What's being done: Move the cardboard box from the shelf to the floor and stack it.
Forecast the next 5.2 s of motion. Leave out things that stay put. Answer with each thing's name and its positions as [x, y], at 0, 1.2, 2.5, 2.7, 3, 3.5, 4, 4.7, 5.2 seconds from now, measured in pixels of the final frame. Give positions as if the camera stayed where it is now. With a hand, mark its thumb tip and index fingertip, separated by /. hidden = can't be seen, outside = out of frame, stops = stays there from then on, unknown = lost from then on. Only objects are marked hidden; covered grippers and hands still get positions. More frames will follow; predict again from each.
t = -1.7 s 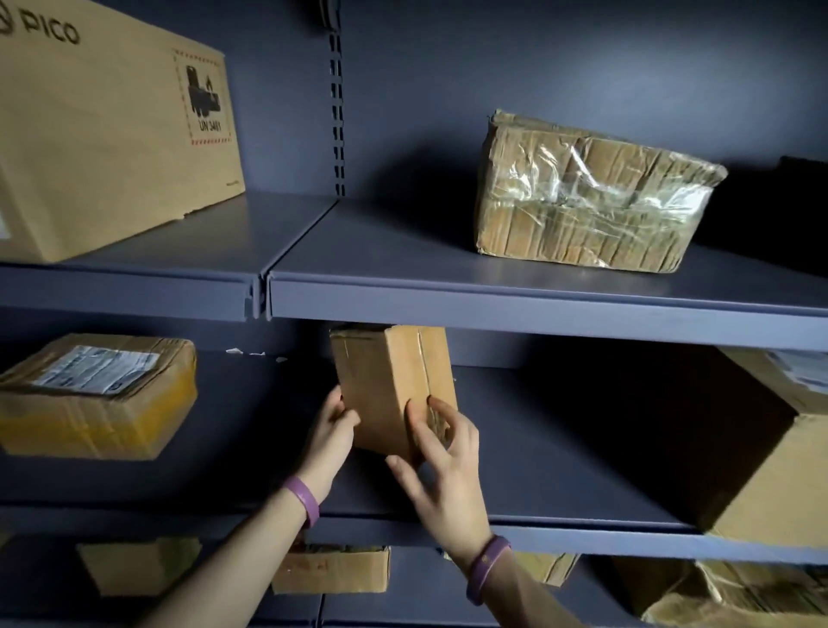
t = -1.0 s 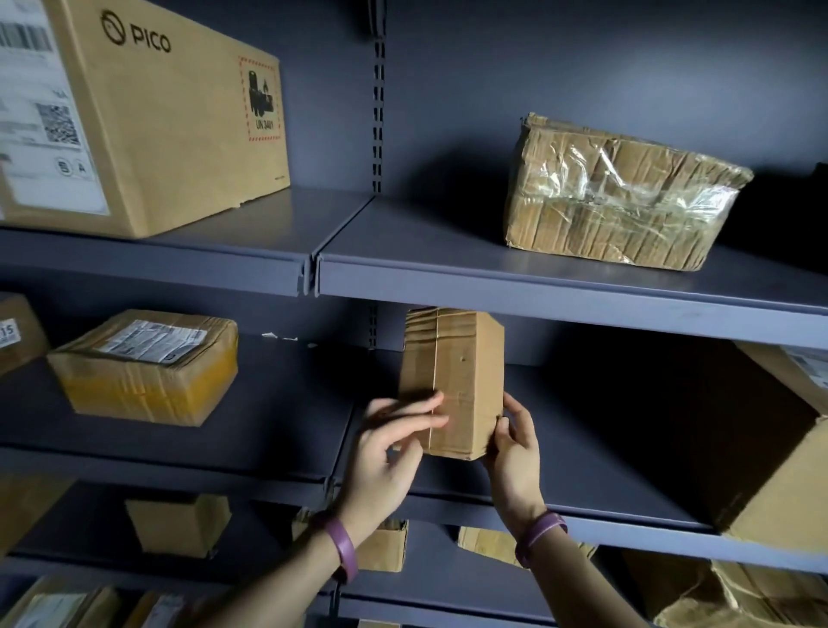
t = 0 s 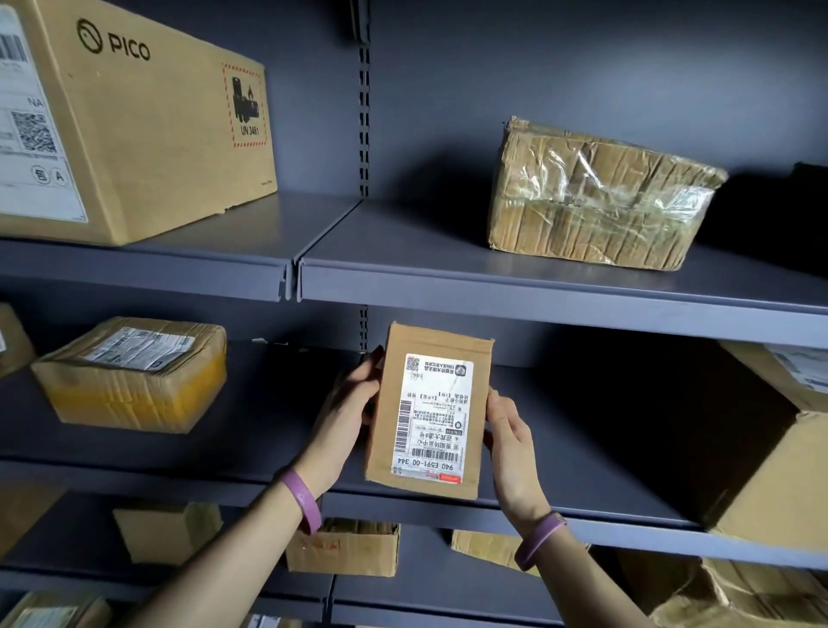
large taped cardboard box with white label: [766, 443] [766, 443] outside outside outside outside outside outside outside
left hand: [378, 381]/[395, 349] [448, 402]/[460, 378] outside/[782, 387] outside outside outside outside/[794, 400] outside/[761, 386] [663, 613]/[616, 549]
right hand: [486, 393]/[456, 389] [540, 427]/[531, 410] outside outside outside outside outside outside outside

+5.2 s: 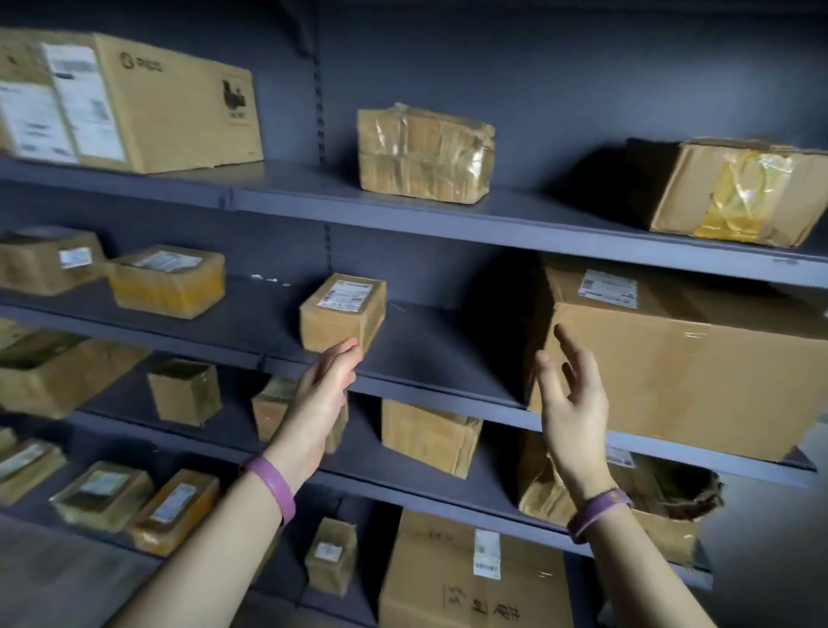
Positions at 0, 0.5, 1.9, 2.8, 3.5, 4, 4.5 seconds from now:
left hand: [356, 349]/[359, 334] [152, 384]/[165, 371] outside outside outside outside outside
right hand: [542, 354]/[552, 326] [261, 384]/[278, 360] outside outside outside outside outside

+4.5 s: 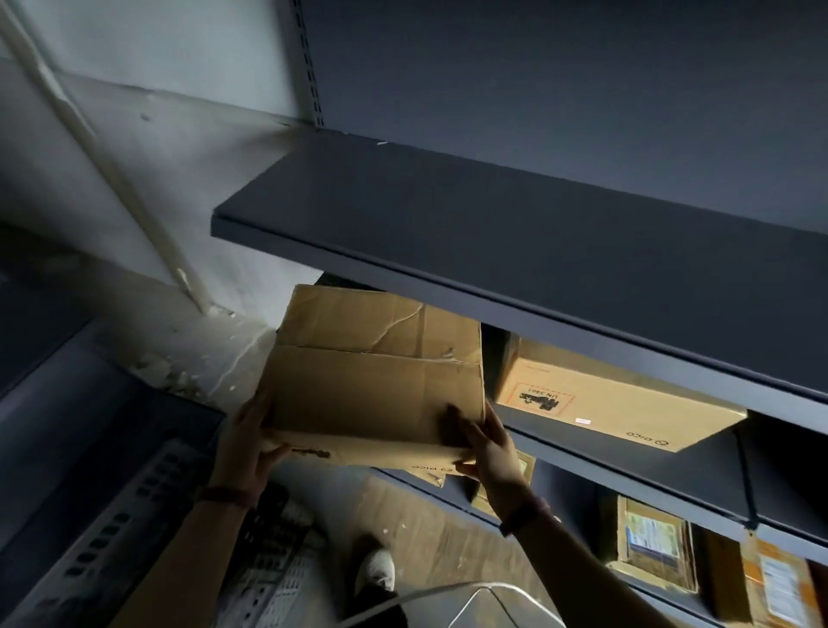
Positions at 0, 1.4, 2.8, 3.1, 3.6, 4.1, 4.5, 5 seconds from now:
PICO cardboard box with shipping labels: [373, 375] [549, 560] [497, 592] [557, 527] [511, 507] [522, 559] [575, 569] outside
left hand: [269, 390]/[274, 385] outside/[408, 602] outside/[345, 616] [366, 617]/[379, 566] [354, 606]/[410, 570] [465, 625]/[460, 614] [487, 560]/[473, 552] [813, 622]/[765, 604]
right hand: [458, 418]/[463, 396] outside outside outside/[739, 592] [722, 587]/[685, 551] [704, 599]/[619, 569] outside/[707, 582] outside

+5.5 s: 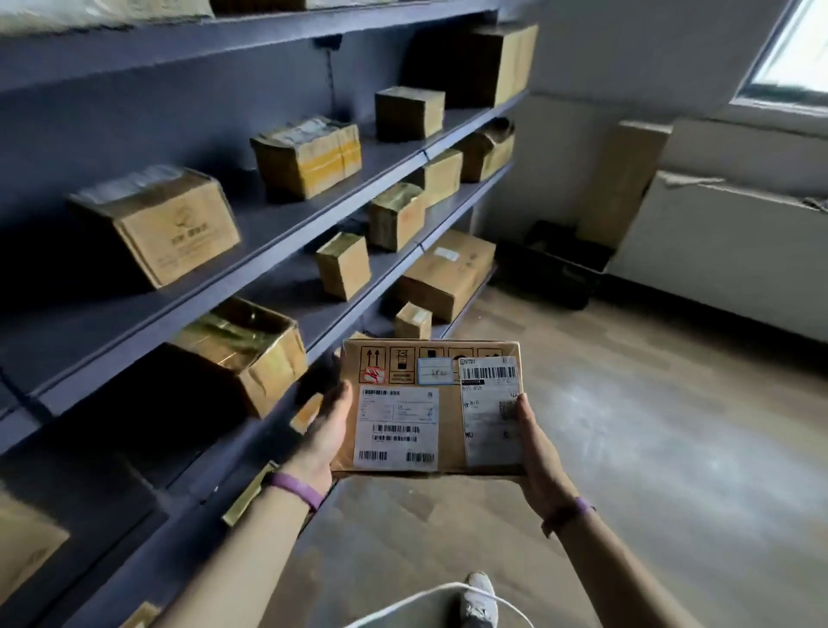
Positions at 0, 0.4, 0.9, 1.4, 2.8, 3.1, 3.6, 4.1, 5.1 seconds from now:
PICO cardboard box with shipping labels: [430, 407] [543, 294] [573, 209] [587, 157] [603, 179] [595, 210] [592, 236] [601, 211] hidden
left hand: [346, 383]/[369, 400] [481, 264]/[498, 279] [528, 182]/[538, 196] [554, 136]/[560, 149] [583, 168]/[582, 176] [576, 199]/[574, 208] [575, 225]/[573, 233] [589, 203]/[591, 203] [570, 95]/[572, 98]
right hand: [517, 394]/[487, 395] [619, 295]/[590, 292] [628, 209]/[604, 215] [630, 157]/[614, 163] [629, 181]/[621, 184] [619, 209]/[611, 213] [614, 238]/[607, 241] [620, 212]/[623, 219] [573, 101]/[563, 104]

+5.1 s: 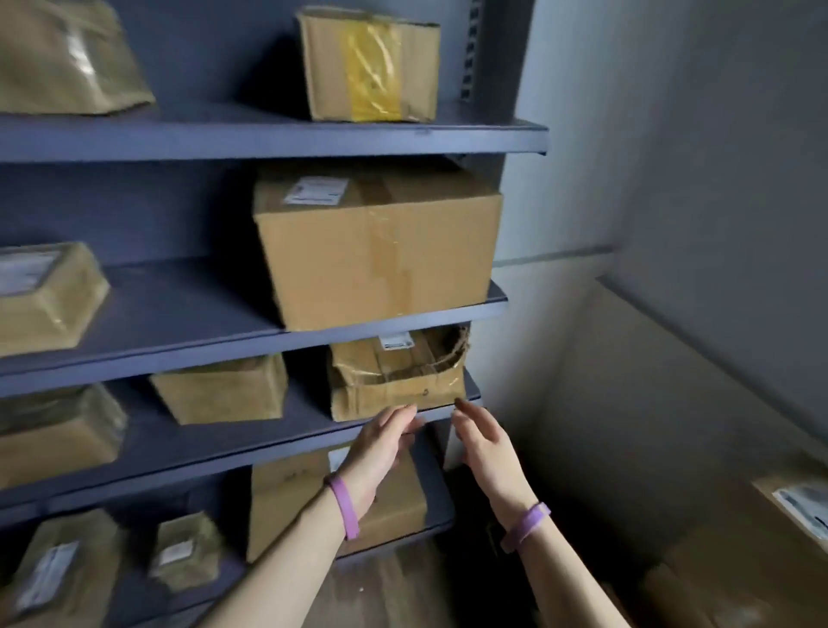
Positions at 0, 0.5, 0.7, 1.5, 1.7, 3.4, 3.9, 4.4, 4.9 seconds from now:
left hand: [414, 403]/[427, 410] outside outside outside outside outside unknown
right hand: [451, 413]/[449, 399] outside outside outside outside outside outside unknown

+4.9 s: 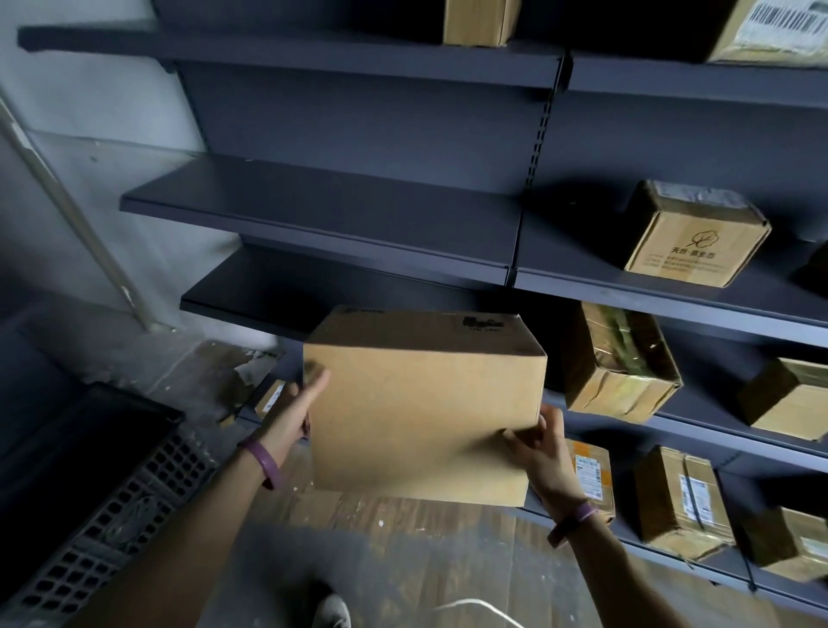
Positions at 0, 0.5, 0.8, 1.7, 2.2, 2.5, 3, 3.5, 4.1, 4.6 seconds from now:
PICO cardboard box with shipping labels: [424, 408] [421, 385] [421, 394] [420, 375] [452, 355] [429, 361] [405, 364] [434, 372] [576, 490] outside
left hand: [334, 372]/[328, 375] [316, 417]/[317, 409] [317, 446]/[316, 429] [316, 401]/[323, 382] [318, 376]/[326, 378] [314, 369]/[334, 366] [345, 382]/[327, 382] [345, 341]/[374, 354] [494, 409]/[523, 444] outside
right hand: [503, 439]/[519, 407] [535, 398]/[514, 388] [500, 448]/[527, 391] [461, 422]/[508, 363] [546, 401]/[541, 383] [522, 406]/[531, 394] [468, 372]/[470, 353] [490, 393]/[493, 375] [645, 554]/[663, 539] outside

